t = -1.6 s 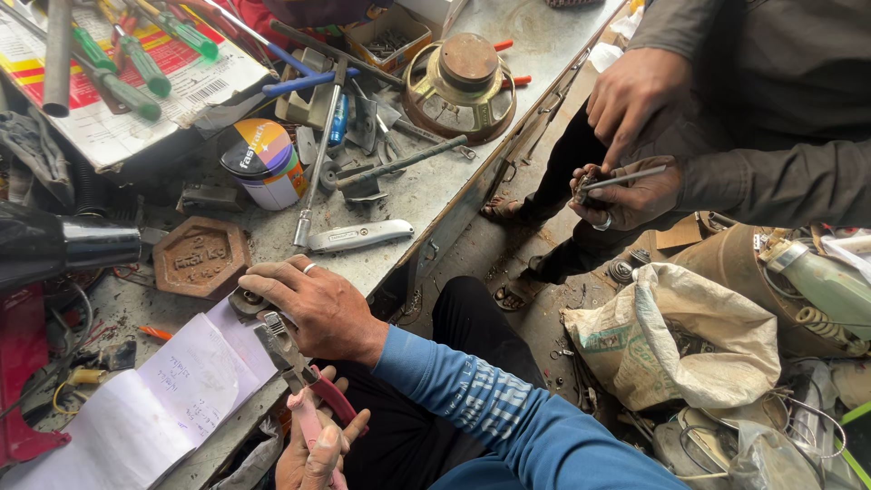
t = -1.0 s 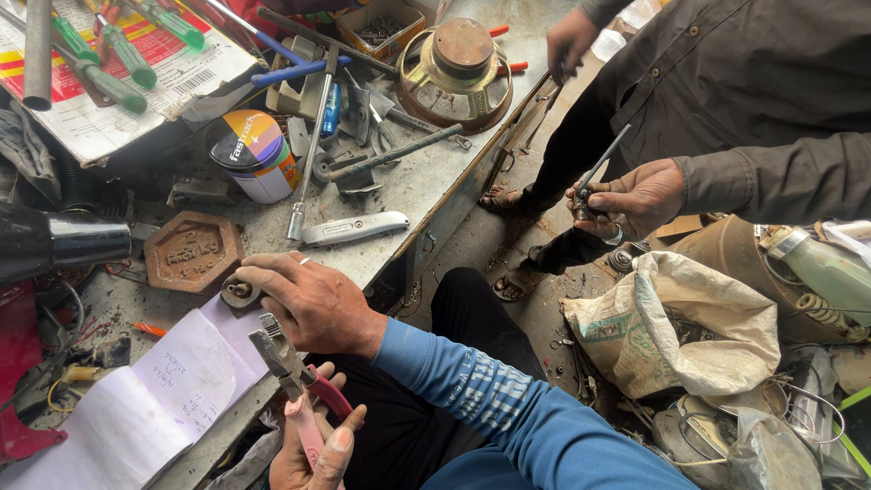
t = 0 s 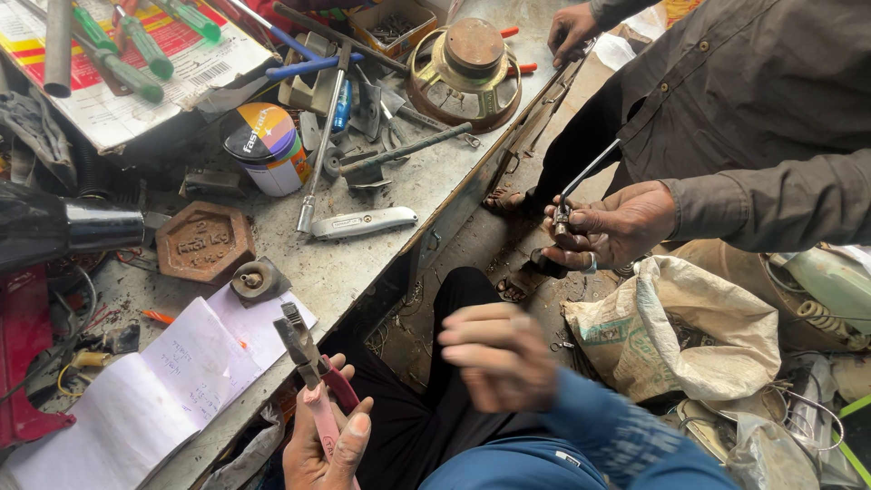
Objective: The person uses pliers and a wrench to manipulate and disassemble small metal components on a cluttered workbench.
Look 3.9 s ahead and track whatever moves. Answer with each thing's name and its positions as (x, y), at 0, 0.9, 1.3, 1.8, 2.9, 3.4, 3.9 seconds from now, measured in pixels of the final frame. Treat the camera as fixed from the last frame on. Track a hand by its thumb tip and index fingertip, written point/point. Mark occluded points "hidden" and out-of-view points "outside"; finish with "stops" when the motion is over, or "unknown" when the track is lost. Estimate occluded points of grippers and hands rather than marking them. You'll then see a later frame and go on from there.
pliers with pink and red handles: (316, 381) (330, 384) (336, 382) (357, 377) (382, 348) (380, 350) (373, 347)
hex key with small metal fitting: (578, 181) (523, 229) (479, 236) (436, 246) (418, 283) (411, 283) (409, 279)
left hand: (358, 409)/(324, 364) (366, 417)/(343, 365) (373, 415)/(379, 393) (377, 433)/(396, 378) (408, 387)/(395, 362) (402, 389)/(397, 370) (397, 393)/(396, 401)
right hand: (467, 356)/(456, 351) (529, 255)/(490, 226) (474, 261)/(459, 231) (416, 278)/(400, 243) (399, 311)/(399, 261) stops

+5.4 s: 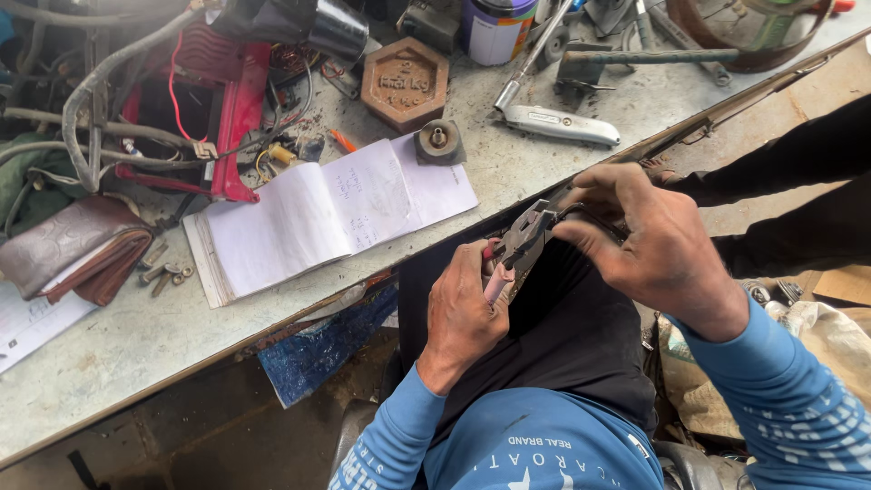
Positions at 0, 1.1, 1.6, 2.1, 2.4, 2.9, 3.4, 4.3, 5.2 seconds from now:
pliers with pink and red handles: (509, 259) (470, 218) (472, 218) (469, 220) (467, 223) (466, 241) (493, 293) (449, 176) (426, 183)
hex key with small metal fitting: (578, 210) (528, 207) (531, 208) (526, 207) (524, 209) (568, 194) (584, 240) (526, 139) (505, 150)
left hand: (513, 273)/(494, 246) (447, 256)/(417, 248) (441, 253)/(419, 248) (424, 264)/(416, 245) (422, 265)/(416, 248) (466, 296)/(448, 283) (503, 349)/(482, 323) (406, 181)/(395, 155) (374, 189)/(371, 175)
right hand: (560, 230)/(583, 184) (545, 195)/(540, 220) (543, 192)/(539, 227) (542, 191)/(547, 228) (540, 198)/(541, 230) (575, 228)/(529, 221) (539, 268)/(513, 279) (504, 148)/(473, 129) (707, 64)/(722, 50)

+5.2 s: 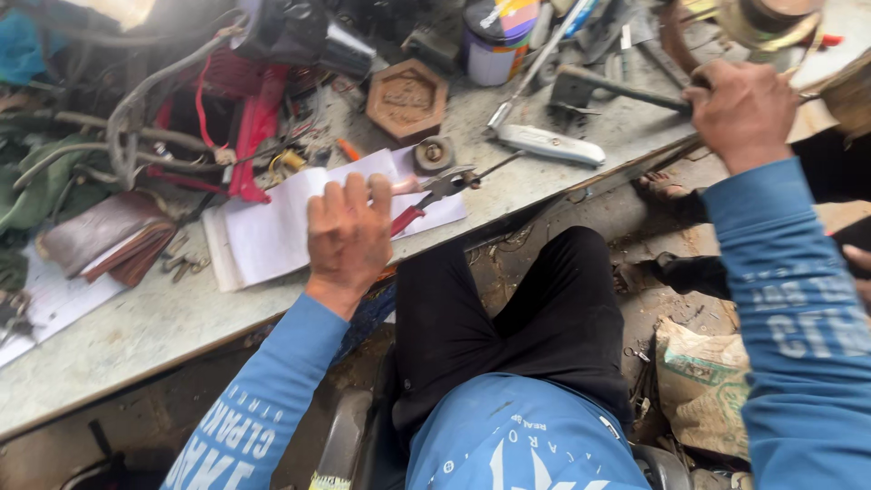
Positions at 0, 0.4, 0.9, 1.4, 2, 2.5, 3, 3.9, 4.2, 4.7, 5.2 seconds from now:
pliers with pink and red handles: (419, 195) (421, 197) (437, 198) (432, 194) (430, 187) (478, 224) (513, 262) (472, 272) (430, 258) stops
hex key with small metal fitting: (493, 167) (500, 176) (512, 181) (510, 177) (509, 174) (575, 176) (630, 209) (569, 196) (505, 201) (506, 214) (504, 215)
silver ring wrench: hidden (714, 47) (686, 192) (661, 194) (654, 204) (579, 233) (599, 195) (506, 196) (575, 237) (625, 254) (618, 231)
left hand: (372, 199)/(369, 186) (397, 186)/(377, 186) (407, 185)/(388, 181) (427, 184)/(387, 181) (429, 174)/(391, 173) (427, 230)/(420, 204) (466, 261)/(452, 241) (468, 338)/(470, 338) (435, 294)/(410, 324) (423, 270)/(401, 320) (422, 271)/(395, 325)
right hand: (692, 90)/(706, 78) (730, 79)/(741, 67) (731, 212)/(733, 194) (716, 204)/(707, 231) (682, 234)/(662, 244) (533, 263)/(529, 249) (586, 226)/(543, 228) (532, 230)/(484, 230) (588, 250)/(555, 240) (649, 284)/(625, 241) (674, 254)/(640, 227)

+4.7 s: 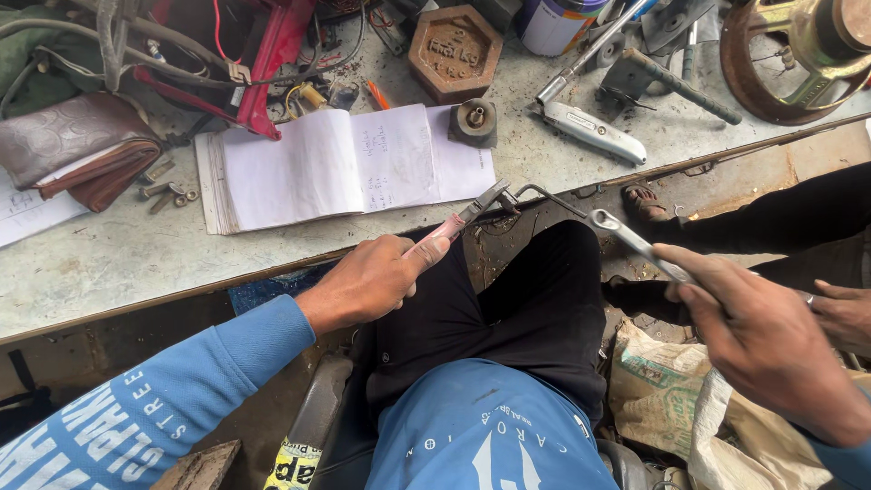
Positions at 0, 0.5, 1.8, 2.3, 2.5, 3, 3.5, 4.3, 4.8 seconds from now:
pliers with pink and red handles: (455, 226) (444, 225) (440, 220) (449, 207) (459, 199) (488, 189) (487, 168) (547, 171) (797, 192)
hex key with small metal fitting: (547, 196) (546, 197) (552, 197) (557, 196) (561, 182) (556, 181) (563, 172) (614, 186) (811, 143)
silver ring wrench: (660, 260) (656, 235) (660, 232) (662, 248) (662, 232) (648, 232) (655, 233) (704, 268) outside
left hand: (446, 241)/(408, 289) (445, 242)/(402, 294) (462, 250)/(418, 287) (466, 277)/(429, 275) (457, 265)/(432, 249) (462, 298)/(446, 276) (461, 298)/(452, 273) (493, 307)/(480, 273) (644, 277)/(633, 221)
right hand: (680, 295)/(662, 247) (712, 269)/(681, 235) (690, 254)/(686, 247) (692, 260)/(682, 251) (685, 245)/(670, 229) (670, 245)/(655, 229) (679, 252)/(682, 242) (726, 298)/(730, 275) outside

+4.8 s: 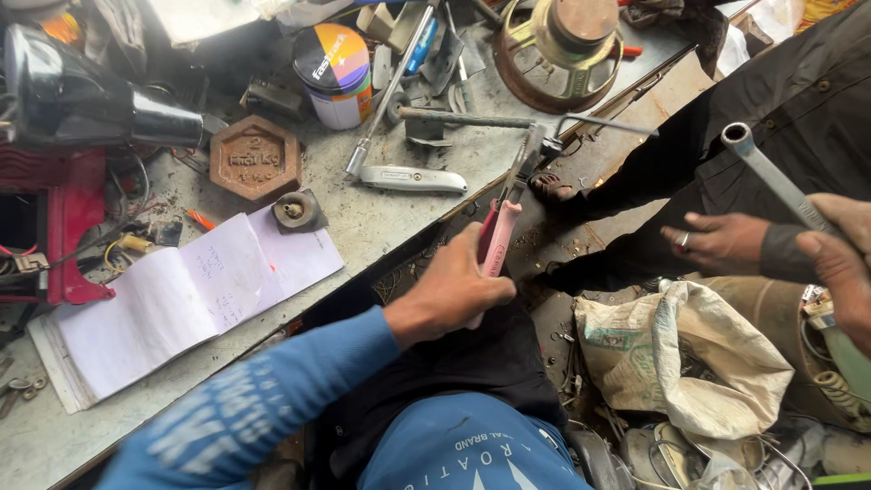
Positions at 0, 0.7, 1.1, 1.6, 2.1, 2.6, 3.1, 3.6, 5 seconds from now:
pliers with pink and red handles: (504, 211) (606, 268) (627, 265) (623, 264) (754, 246) stops
hex key with small metal fitting: (593, 121) (618, 146) (579, 127) (552, 177) (661, 90) (661, 90) (610, 191) (641, 197) (519, 126)
silver ring wrench: (789, 197) (635, 247) (682, 314) (653, 266) (675, 265) (587, 312) (613, 313) (543, 224) (601, 165)
silver utility knife: (412, 180) (412, 180) (412, 180) (412, 180) (412, 180) (412, 180) (412, 180) (417, 191) (397, 149)
left hand: (511, 287)/(491, 236) (585, 306)/(556, 283) (645, 275)/(620, 264) (658, 277)/(641, 270) (607, 285)/(577, 239) (561, 214)/(549, 186) (636, 221)/(625, 197) (549, 177)/(554, 132) (534, 137)/(518, 124)
right hand: (797, 241)/(782, 234) (644, 265)/(652, 246) (658, 331)/(660, 318) (665, 319)/(634, 270) (704, 247)/(669, 233) (599, 333)/(583, 310) (625, 337)/(613, 324) (540, 223)/(537, 199) (615, 187)/(613, 168)

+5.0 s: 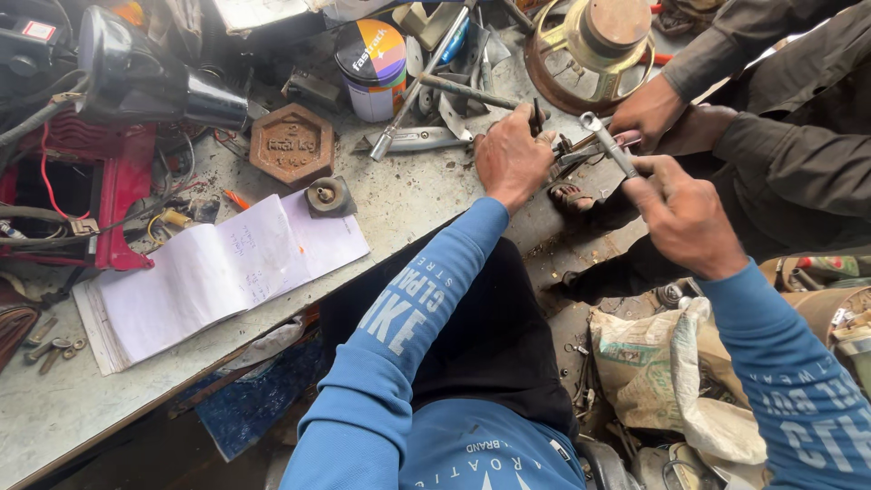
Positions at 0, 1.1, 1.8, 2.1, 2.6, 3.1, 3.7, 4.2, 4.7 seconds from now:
hex key with small metal fitting: (539, 122) (535, 136) (555, 146) (553, 150) (550, 157) (551, 146) (544, 159) (548, 173) (556, 172)
silver ring wrench: (622, 159) (595, 136) (603, 131) (599, 133) (592, 137) (599, 131) stops
left hand: (554, 133)/(538, 121) (538, 125)/(520, 127) (546, 147)/(541, 148) (538, 157)/(532, 155) (524, 162)/(521, 167) (539, 141)/(536, 138) (542, 165)/(532, 156) (545, 159)/(537, 160) (542, 157)/(547, 158)
right hand: (636, 181)/(635, 163) (575, 154)/(583, 142) (583, 155)/(588, 143) (578, 157)/(584, 146) stops

